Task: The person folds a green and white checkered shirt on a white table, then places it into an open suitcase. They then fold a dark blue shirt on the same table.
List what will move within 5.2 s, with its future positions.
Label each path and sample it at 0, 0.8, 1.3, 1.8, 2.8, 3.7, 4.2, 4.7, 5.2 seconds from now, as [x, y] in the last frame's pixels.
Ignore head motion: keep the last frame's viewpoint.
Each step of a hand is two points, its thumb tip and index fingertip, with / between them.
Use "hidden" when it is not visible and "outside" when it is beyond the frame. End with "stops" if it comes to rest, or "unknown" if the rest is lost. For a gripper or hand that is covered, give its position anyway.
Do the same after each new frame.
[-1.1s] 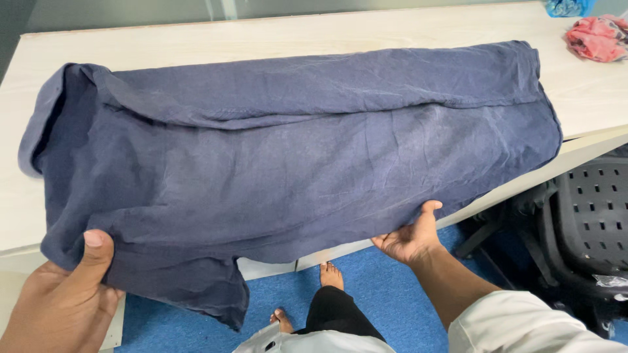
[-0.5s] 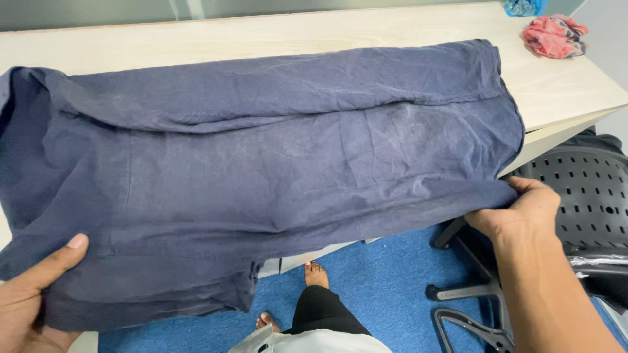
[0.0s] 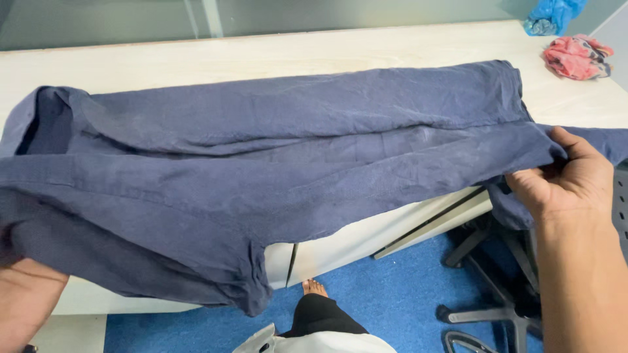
dark blue shirt: [280, 167] [279, 145] [267, 146] [264, 131] [278, 142] [249, 144] [265, 146] [279, 152] [281, 152]
left hand: [13, 153]/[43, 162] [67, 103]/[83, 123] [96, 246]/[73, 280] [137, 156]/[164, 175] [124, 95]/[139, 96] [148, 106]/[142, 114] [187, 122]/[145, 135] [157, 109]/[126, 131] [154, 105]/[123, 134]
right hand: [559, 122]/[542, 109] [437, 68]/[438, 97] [407, 64]/[467, 35] [170, 203]/[197, 171] [134, 194]/[187, 137] [376, 145]/[357, 113] [472, 89]/[461, 78] [444, 101]/[442, 83] [449, 103]/[453, 97]

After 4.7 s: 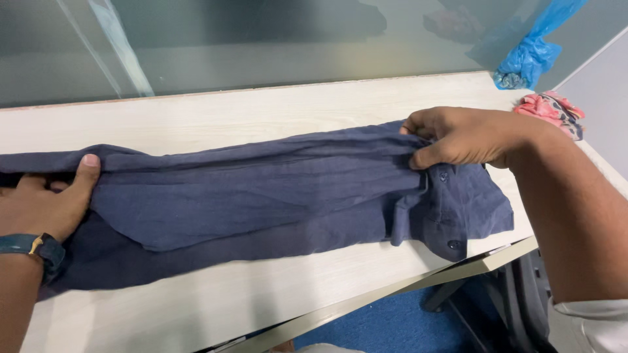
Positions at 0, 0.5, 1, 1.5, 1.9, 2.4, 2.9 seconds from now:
dark blue shirt: [240, 206] [244, 203] [250, 201] [246, 205] [247, 202] [249, 202] [252, 201]
left hand: [94, 165]/[57, 189] [88, 162]/[52, 194] [137, 183]/[53, 179] [168, 195]/[89, 187] [165, 191]/[93, 183] [169, 191]/[98, 182] [185, 190]/[117, 174]
right hand: [414, 164]/[412, 140] [421, 155]/[424, 146] [418, 140]/[429, 113] [429, 172]/[450, 129] [474, 130]/[475, 129] [451, 154]/[479, 142] [381, 204]/[385, 146]

